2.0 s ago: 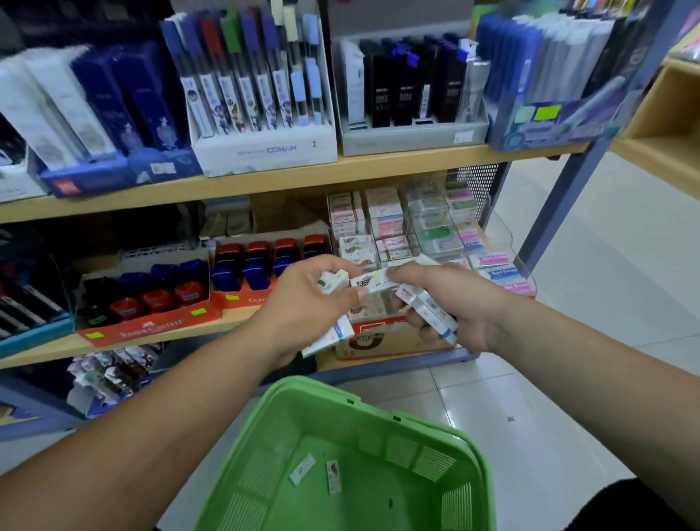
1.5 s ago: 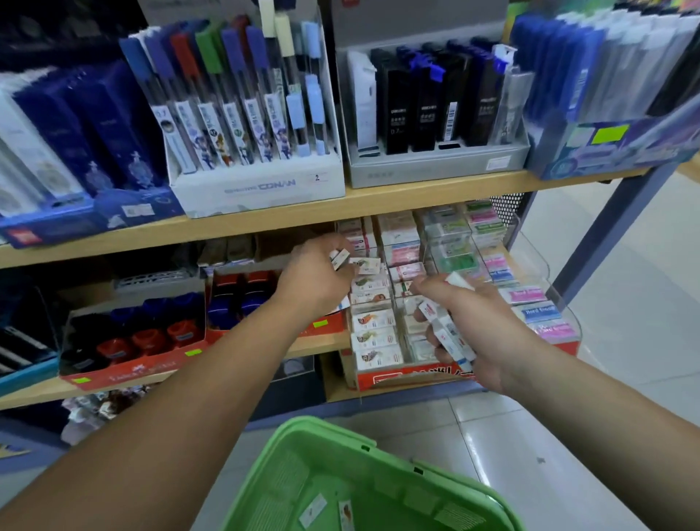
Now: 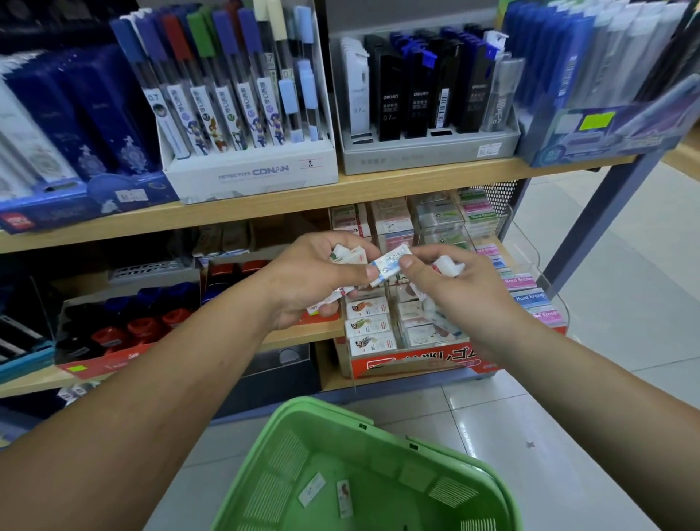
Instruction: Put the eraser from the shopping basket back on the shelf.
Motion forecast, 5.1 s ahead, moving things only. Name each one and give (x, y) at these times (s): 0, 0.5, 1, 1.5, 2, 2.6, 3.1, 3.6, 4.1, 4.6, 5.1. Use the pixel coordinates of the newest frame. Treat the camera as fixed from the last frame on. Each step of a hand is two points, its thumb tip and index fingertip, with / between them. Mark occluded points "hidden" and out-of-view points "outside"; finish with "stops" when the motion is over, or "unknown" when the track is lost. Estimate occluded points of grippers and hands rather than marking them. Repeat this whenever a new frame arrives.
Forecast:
handful of small white erasers: (345, 266) (355, 251) (393, 242) (378, 239) (394, 245) (375, 251) (366, 259) (388, 252) (403, 263) (380, 236) (327, 245)
handful of assorted sleeved erasers: (443, 279) (459, 282) (500, 267) (478, 275) (454, 282) (451, 277) (473, 279) (494, 271) (474, 279) (462, 283) (427, 283)
left hand: (376, 274)/(378, 261) (381, 256)/(383, 251) (404, 249)/(404, 241) (402, 234)/(404, 230) (417, 250)/(417, 225) (412, 258)/(407, 261) (399, 274)/(397, 265) (401, 267)/(406, 263) (422, 237)/(434, 246) (413, 244)/(414, 245) (348, 247)/(353, 239)
right hand: (403, 252)/(401, 253) (427, 232)/(423, 248) (477, 232)/(471, 243) (442, 248)/(441, 258) (414, 256)/(418, 265) (410, 272)/(416, 270) (435, 251)/(432, 268) (470, 240)/(464, 250) (433, 258)/(434, 263) (425, 255)/(423, 266) (397, 255)/(398, 267)

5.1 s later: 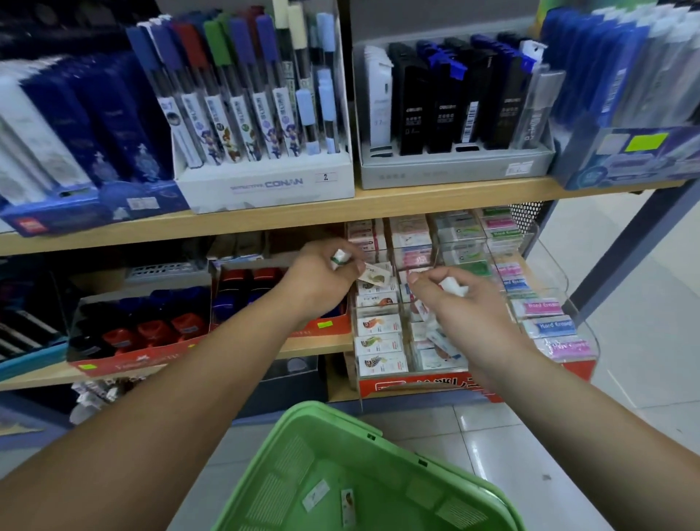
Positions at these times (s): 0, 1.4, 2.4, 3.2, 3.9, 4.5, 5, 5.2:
handful of small white erasers: (340, 257) (357, 279) hidden hidden hidden hidden hidden hidden
handful of assorted sleeved erasers: (444, 304) (438, 312) (514, 326) (485, 315) (435, 281) (443, 283) (457, 304) (459, 300)
small eraser with blue label: hidden hidden hidden (477, 329) (406, 290) (417, 293) (408, 280) (409, 277)
left hand: (362, 261)/(368, 253) (371, 252)/(400, 263) (417, 275)/(420, 274) (463, 305)/(453, 291) (364, 258)/(360, 249) (372, 259)/(378, 259) (405, 302)/(406, 279) (407, 300)/(406, 272)
right hand: (413, 273)/(414, 286) (403, 279)/(406, 293) (482, 280)/(465, 279) (466, 300)/(469, 276) (417, 293)/(420, 266) (428, 294)/(432, 267) (431, 276)/(436, 282) (426, 285)/(430, 279)

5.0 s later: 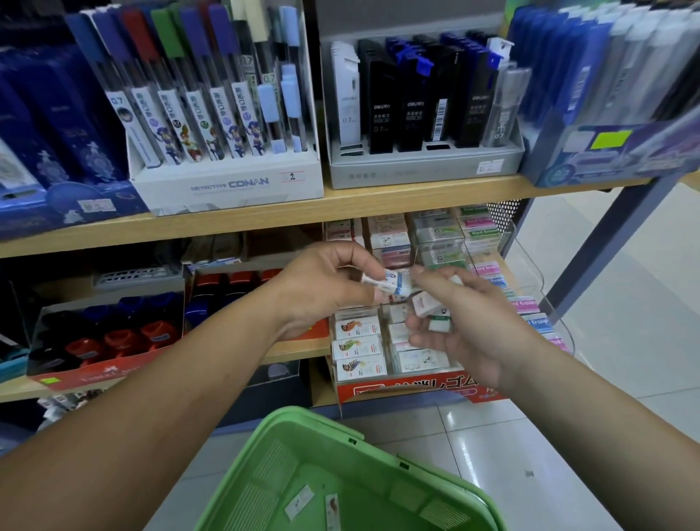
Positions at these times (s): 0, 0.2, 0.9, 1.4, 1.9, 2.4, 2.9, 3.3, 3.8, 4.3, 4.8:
handful of assorted sleeved erasers: (433, 305) (435, 301) (468, 280) (485, 282) (474, 283) (459, 288) (460, 295) (476, 297) (472, 298) (466, 298) (465, 299)
small eraser with blue label: (384, 281) (385, 279) (400, 261) (402, 267) (403, 272) hidden hidden hidden hidden hidden hidden
small eraser with pink label: hidden hidden (457, 273) (473, 275) (461, 277) (443, 280) (429, 284) (421, 286) (390, 261) (404, 267) hidden
left hand: (381, 304)/(382, 281) (383, 302)/(381, 274) (389, 271)/(389, 241) (398, 271)/(399, 267) (391, 265)/(407, 259) (394, 273)/(403, 257) (435, 238)/(429, 253) (403, 272)/(414, 261) (385, 263)/(387, 253) (392, 257)/(401, 253) (409, 271)/(422, 270)
right hand: (407, 277)/(412, 283) (402, 286)/(406, 280) (444, 279)/(453, 261) (463, 278)/(475, 262) (453, 281)/(461, 265) (438, 285)/(445, 267) (427, 295)/(432, 281) (444, 291)/(443, 272) (450, 281)/(458, 266) (443, 277)/(456, 276) (459, 288)/(442, 273)

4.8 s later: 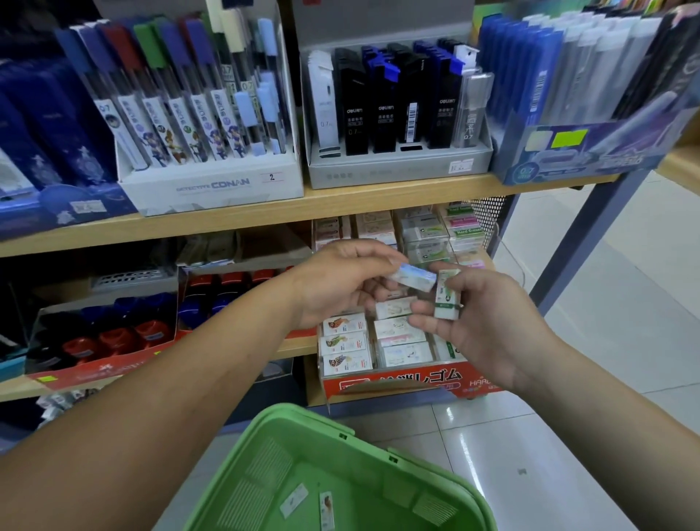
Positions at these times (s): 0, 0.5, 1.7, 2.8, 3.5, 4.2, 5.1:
white eraser with blue end: (294, 500) (294, 500) (294, 500) (294, 500) (293, 506) (293, 512) (339, 524)
white eraser with red picture: (326, 510) (326, 510) (326, 510) (326, 510) (326, 510) (326, 510) (348, 510)
left hand: (392, 268)/(405, 267) (394, 302)/(405, 286) (431, 308)/(427, 304) (374, 279)/(373, 287) (332, 529)/(323, 518) outside/(300, 511) outside/(343, 529)
right hand: (440, 284)/(424, 269) (430, 286)/(434, 269) (455, 325)/(445, 293) (403, 315)/(403, 321) outside outside (362, 530)/outside

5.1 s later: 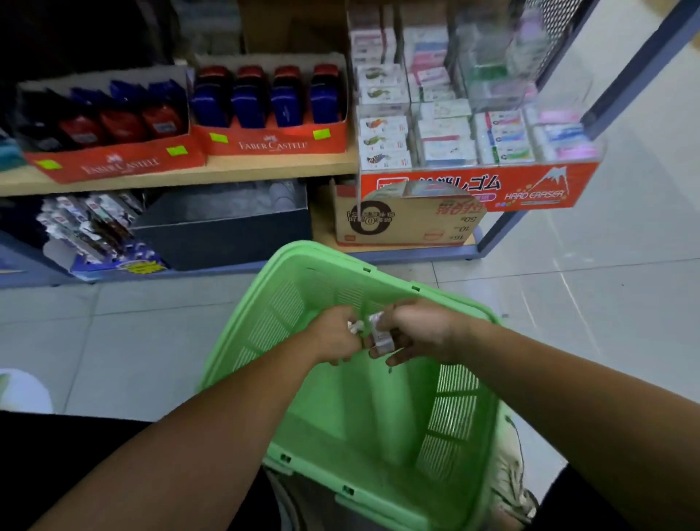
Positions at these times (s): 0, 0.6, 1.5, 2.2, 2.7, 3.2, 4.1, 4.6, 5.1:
white eraser with blue end: (354, 326) (421, 154) (467, 55) (441, 34) (423, 44) (371, 16) (374, 55) (338, 56) (349, 58)
white eraser with red picture: (358, 326) (430, 160) hidden (454, 51) (460, 50) (479, 59) (469, 42) (384, 60) (375, 59)
pink wrapped eraser: (381, 333) (487, 120) (526, 69) (507, 53) hidden hidden hidden hidden hidden
left hand: (357, 340)/(355, 334) (480, 162)/(461, 145) (486, 67)/(485, 70) (466, 71)/(462, 21) (441, 62)/(454, 39) (400, 14)/(405, 10) (356, 43)/(369, 27) (326, 41)/(325, 20) (333, 45)/(333, 21)
right hand: (378, 327)/(372, 330) (485, 133)/(468, 145) (537, 81)/(547, 56) (499, 52)/(505, 41) (500, 48)/(500, 26) (477, 53)/(485, 67) (470, 52)/(475, 38) (392, 58)/(387, 51) (387, 44)/(391, 37)

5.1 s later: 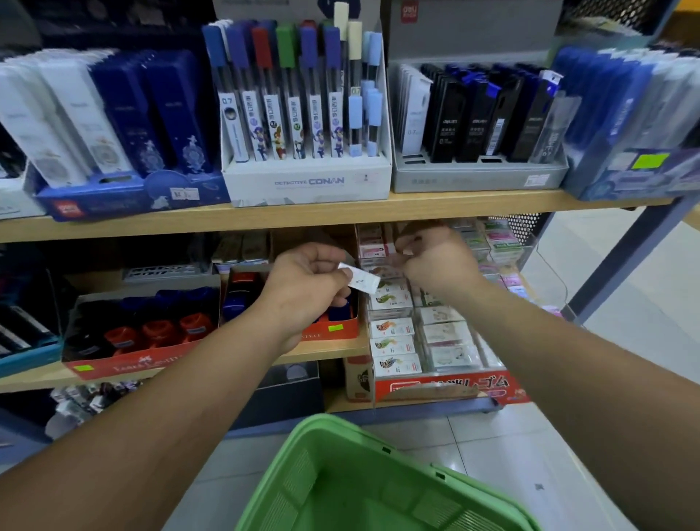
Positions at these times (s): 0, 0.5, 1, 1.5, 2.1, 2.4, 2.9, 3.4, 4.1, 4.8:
white eraser with blue end: (360, 278) (449, 277) (434, 310) stops
left hand: (347, 273)/(346, 256) (445, 283)/(439, 264) (431, 312)/(432, 305) (433, 319)/(429, 294) (433, 335)/(428, 314) (383, 341)/(386, 338) (396, 350)/(388, 319) (408, 315)/(391, 293) (451, 322)/(449, 298) (449, 338)/(447, 309)
right hand: (390, 258)/(393, 251) (461, 287)/(456, 268) (477, 324)/(479, 288) (456, 317)/(462, 288) (461, 328)/(471, 294) (469, 353)/(478, 307) (445, 343)/(452, 295) (456, 329)/(465, 292) (545, 330)/(535, 303) (508, 349)/(489, 324)

